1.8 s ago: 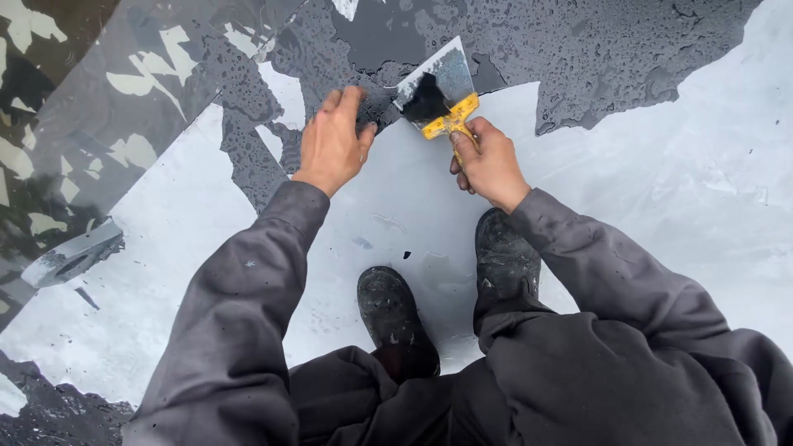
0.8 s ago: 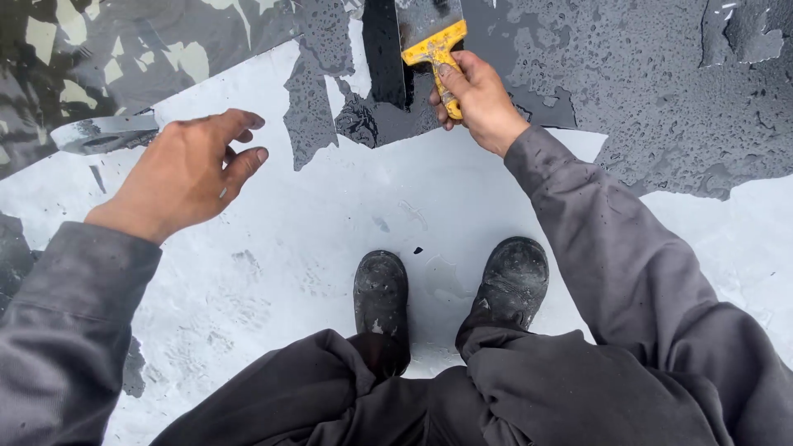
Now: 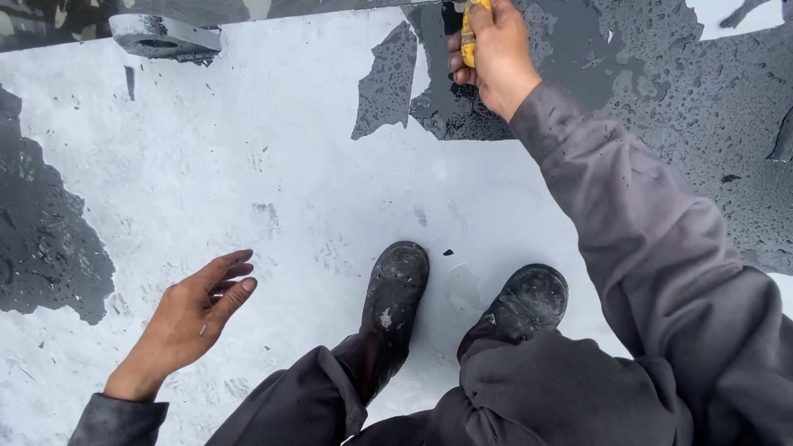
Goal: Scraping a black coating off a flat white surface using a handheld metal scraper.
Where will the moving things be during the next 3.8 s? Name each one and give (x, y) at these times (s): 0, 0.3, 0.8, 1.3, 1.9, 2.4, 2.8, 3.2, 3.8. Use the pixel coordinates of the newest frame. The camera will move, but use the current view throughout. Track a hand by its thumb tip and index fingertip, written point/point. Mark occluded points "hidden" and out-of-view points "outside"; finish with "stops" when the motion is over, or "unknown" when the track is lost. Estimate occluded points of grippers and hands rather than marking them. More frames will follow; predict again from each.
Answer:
metal scraper with yellow handle: (477, 6) (421, 165) (526, 156) (437, 137) (431, 279) (424, 275) (422, 269) (410, 248) (401, 244)
left hand: (253, 281)/(249, 253) (261, 270)/(260, 242) (326, 248)/(327, 228) (309, 302)/(311, 284) (407, 281)/(415, 286) (413, 275)/(415, 305) (411, 268)/(414, 293) (399, 247)/(408, 275) (389, 241)/(391, 273)
right hand: (475, 18)/(465, 22) (420, 177)/(416, 173) (520, 180)/(514, 176) (445, 162)/(444, 154) (426, 297)/(423, 291) (416, 294)/(414, 290) (415, 285)/(417, 277) (406, 267)/(401, 263) (391, 262)/(388, 263)

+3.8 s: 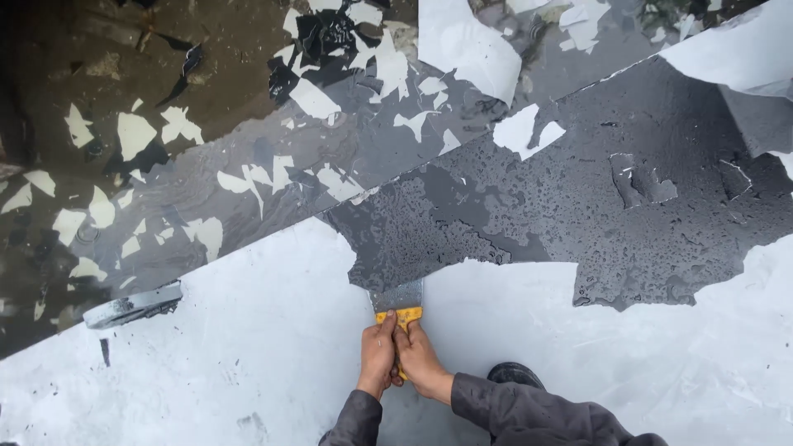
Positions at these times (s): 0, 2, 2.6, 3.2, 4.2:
metal scraper with yellow handle: (398, 313) (441, 300) (437, 284) (453, 273) (441, 253)
left hand: (388, 314)/(399, 341) (233, 159)/(255, 170) (426, 295)/(434, 303) (445, 282)/(457, 293) (410, 271)/(399, 254)
right hand: (395, 332)/(392, 336) (447, 316)/(442, 320) (434, 298)/(428, 300) (460, 285)/(458, 294) (442, 269)/(441, 276)

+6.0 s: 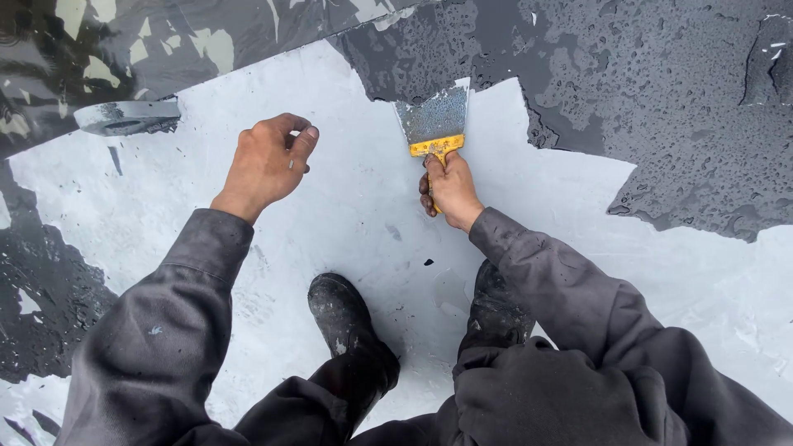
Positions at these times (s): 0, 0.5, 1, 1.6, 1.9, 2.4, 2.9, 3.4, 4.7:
metal scraper with yellow handle: (436, 142) (424, 106) (463, 98) (525, 108) (552, 121) (467, 110) (459, 93) (450, 76) (574, 11)
long strip of black coating: hidden (396, 46) (441, 57) (477, 68) (484, 55) (492, 37) (490, 23) hidden hidden
left hand: (312, 126)/(304, 134) (312, 114)/(302, 96) (307, 172)/(292, 158) (439, 121)/(430, 96) (448, 96)/(446, 88) (464, 75)/(460, 76) (468, 71)/(469, 64) outside (525, 65)/(533, 63)
right hand: (427, 155)/(427, 160) (419, 124)/(420, 131) (454, 114)/(453, 127) (536, 127)/(527, 138) (558, 142)/(548, 154) (457, 132)/(448, 139) (429, 106)/(428, 101) (449, 94)/(439, 98) (560, 39)/(544, 52)

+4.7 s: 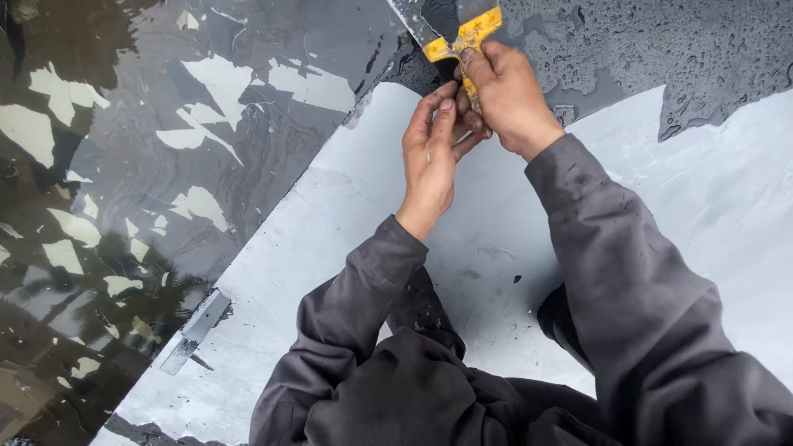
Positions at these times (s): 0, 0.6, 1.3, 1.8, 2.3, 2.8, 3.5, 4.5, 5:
metal scraper with yellow handle: (460, 32) (442, 177) (444, 140) (455, 115) (456, 118) (367, 141) (435, 151) (450, 91) (442, 166)
jagged flake of black coating: hidden (446, 103) (456, 99) (450, 82) (439, 86) (323, 98) hidden hidden hidden
left hand: (440, 110)/(451, 97) (422, 181)/(430, 189) (430, 146)/(435, 148) (443, 122)/(448, 131) (440, 119)/(420, 79) (344, 114)/(281, 90) (219, 118)/(205, 104) (366, 152)/(361, 140) (430, 176)/(444, 182)
right hand: (462, 65)/(455, 84) (448, 194)/(437, 200) (446, 156)/(440, 171) (467, 127)/(465, 145) (460, 134)/(464, 147) (394, 171)/(405, 160) (439, 172)/(437, 184) (457, 118)/(453, 138) (444, 184)/(436, 195)

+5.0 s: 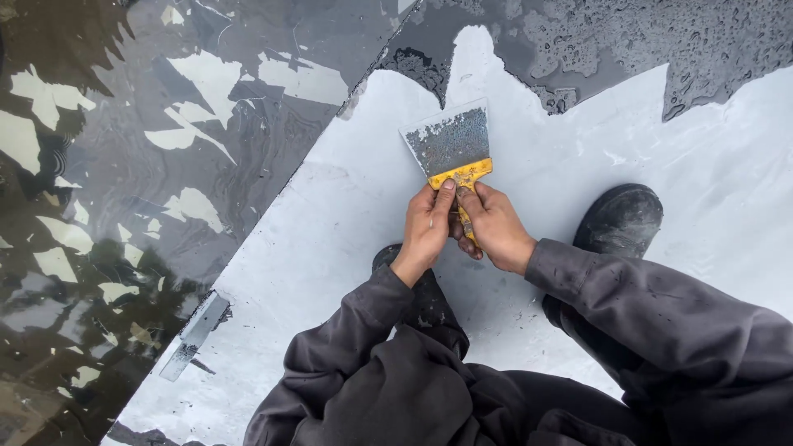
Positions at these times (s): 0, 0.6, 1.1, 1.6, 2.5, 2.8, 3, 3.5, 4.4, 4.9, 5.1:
metal scraper with yellow handle: (457, 170) (458, 181) (436, 192) (408, 143) (450, 144) (433, 201) (420, 178) (457, 205) (443, 196) (421, 185) (422, 158)
left hand: (445, 180)/(459, 186) (438, 173)/(451, 176) (415, 184)/(434, 193) (388, 145)/(413, 163) (437, 128)/(449, 153) (417, 183)/(437, 196) (403, 151)/(418, 158) (449, 179)/(457, 180) (434, 176)/(448, 189) (407, 171)/(416, 191) (405, 146)/(416, 171)
right hand: (460, 189)/(451, 199) (461, 204)/(451, 214) (444, 213)/(436, 224) (419, 177)/(416, 190) (451, 167)/(446, 179) (435, 219)/(431, 231) (422, 186)/(421, 200) (461, 215)/(450, 214) (454, 191)/(448, 190) (431, 178)/(428, 186) (430, 156)/(427, 165)

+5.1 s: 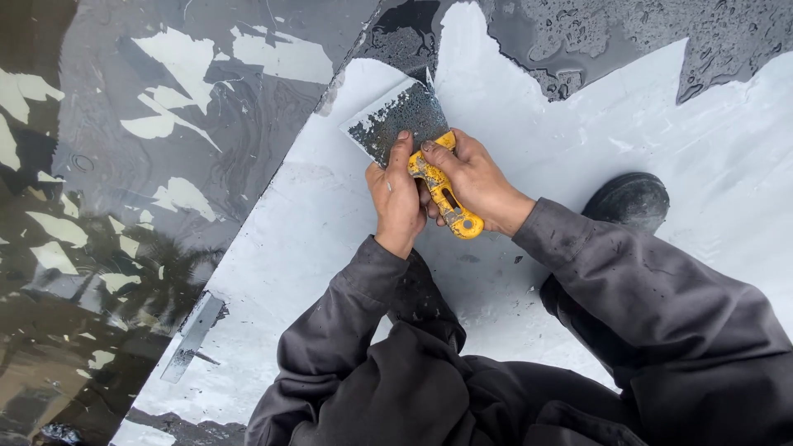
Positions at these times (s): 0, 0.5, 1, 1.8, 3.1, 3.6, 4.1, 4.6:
metal scraper with yellow handle: (420, 151) (355, 99) (408, 190) (394, 132) (454, 107) (445, 84) (443, 76) (456, 65)
left hand: (401, 137)/(414, 164) (336, 93)/(356, 124) (394, 174)/(408, 190) (375, 111)/(392, 129) (440, 115)/(456, 139) (435, 81)/(454, 107) (429, 83)/(461, 99) (447, 64)/(473, 88)
right hand: (428, 150)/(426, 158) (360, 100)/(366, 107) (418, 187)/(413, 190) (399, 121)/(400, 123) (457, 121)/(448, 130) (452, 85)/(447, 103) (442, 84)/(450, 98) (462, 64)/(468, 84)

